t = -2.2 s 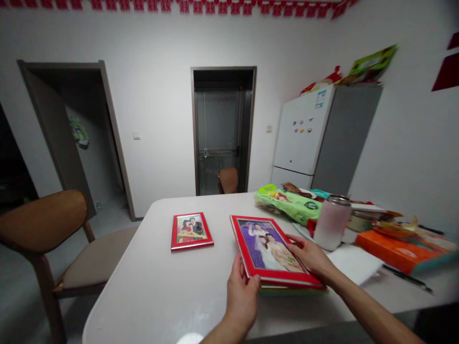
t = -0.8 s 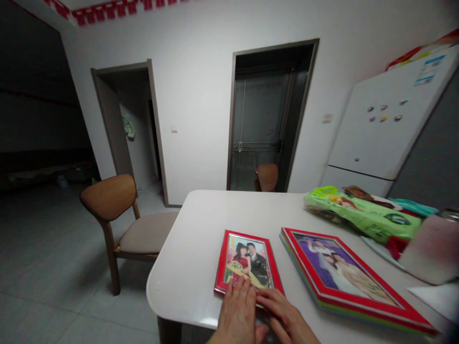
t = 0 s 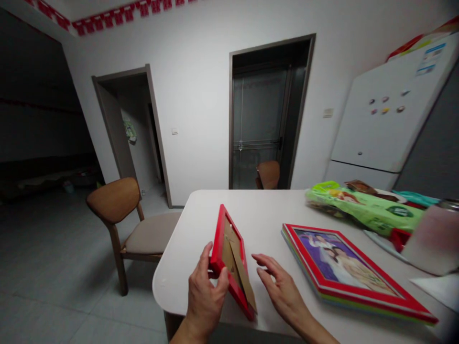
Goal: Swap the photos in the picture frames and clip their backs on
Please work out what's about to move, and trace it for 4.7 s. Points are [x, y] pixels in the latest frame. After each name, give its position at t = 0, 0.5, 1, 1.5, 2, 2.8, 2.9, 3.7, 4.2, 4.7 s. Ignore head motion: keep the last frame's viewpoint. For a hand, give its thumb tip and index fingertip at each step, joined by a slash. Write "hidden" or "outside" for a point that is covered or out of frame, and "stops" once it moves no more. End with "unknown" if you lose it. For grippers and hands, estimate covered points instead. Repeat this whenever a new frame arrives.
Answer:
small red picture frame: [231, 258] [231, 265] [230, 266] [229, 266] [232, 268] [233, 268] [233, 269] [242, 283] [238, 268] [244, 268]
brown frame backing board: [236, 260] [231, 265] [230, 264] [230, 264] [231, 268] [233, 268] [233, 269] [223, 256] [185, 267] [190, 268]
left hand: [222, 267]/[211, 244] [214, 297]/[208, 275] [225, 302]/[227, 288] [227, 309]/[224, 296] [225, 309]/[223, 296] [226, 310]/[222, 296] [225, 309]/[222, 297] [213, 268]/[208, 253] [171, 266]/[169, 257] [174, 269]/[173, 255]
right hand: [259, 267]/[251, 256] [242, 286]/[236, 275] [233, 286]/[228, 289] [213, 258]/[213, 262] [228, 241]/[228, 242] [250, 258]/[245, 258] [248, 256]/[243, 253] [235, 269]/[232, 257] [256, 263]/[257, 252] [264, 265]/[262, 246]

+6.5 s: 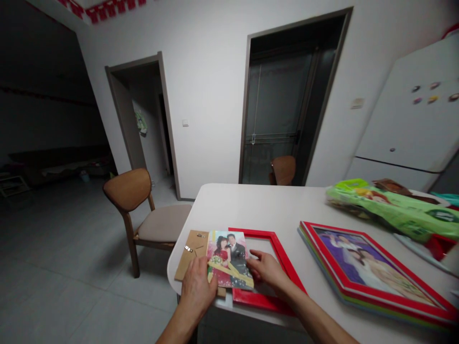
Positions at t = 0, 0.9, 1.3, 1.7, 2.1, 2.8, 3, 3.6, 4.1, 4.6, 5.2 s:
small red picture frame: [264, 267] [264, 267] [264, 267] [264, 267] [264, 267] [257, 263] [260, 264] [260, 264] [260, 264] [253, 259] [254, 260]
brown frame backing board: [197, 254] [197, 254] [197, 254] [197, 254] [197, 254] [197, 254] [201, 258] [214, 242] [256, 260] stops
photo of couple in red dress and dark suit: [229, 259] [245, 257] [264, 256] [264, 259] [260, 256] [254, 261] [260, 259] [260, 259] hidden hidden hidden
left hand: [212, 273]/[211, 260] [233, 248]/[233, 242] [237, 252]/[230, 241] [250, 286]/[250, 265] [254, 296]/[251, 271] [231, 301]/[228, 263] [195, 292]/[192, 260] [213, 274]/[210, 246] [261, 296]/[253, 268] [246, 279]/[247, 273] [255, 307]/[246, 285]
right hand: [245, 258]/[243, 251] [266, 250]/[272, 244] [280, 253]/[270, 241] [276, 253]/[266, 244] [270, 248]/[261, 245] [258, 252]/[259, 242] [219, 270]/[220, 257] [236, 266]/[228, 246] [281, 284]/[271, 267] [268, 281]/[262, 265] [268, 257]/[263, 257]

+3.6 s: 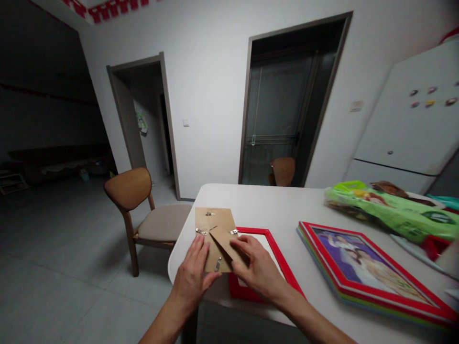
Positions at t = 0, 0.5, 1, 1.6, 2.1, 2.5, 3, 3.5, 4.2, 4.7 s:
small red picture frame: [263, 262] [263, 262] [253, 257] [254, 258] [253, 255] [254, 257] [253, 260] [251, 260] [254, 262] [301, 251]
brown frame backing board: [216, 239] [256, 257] [251, 254] [253, 256] [252, 253] [252, 254] [253, 258] [251, 257] [252, 260] [293, 246]
left hand: [214, 271]/[211, 244] [261, 293]/[253, 266] [246, 277]/[247, 270] [255, 304]/[246, 283] [254, 304]/[245, 284] [253, 305]/[244, 284] [254, 309]/[245, 274] [254, 309]/[245, 285] [257, 316]/[249, 279] [280, 283]/[271, 283]
right hand: [237, 263]/[229, 244] [281, 281]/[270, 265] [268, 279]/[262, 263] [268, 256]/[263, 256] [262, 280]/[250, 274] [260, 287]/[248, 284] [234, 251]/[232, 258] [237, 247]/[232, 248] [246, 231]/[246, 235] [270, 263]/[259, 266]

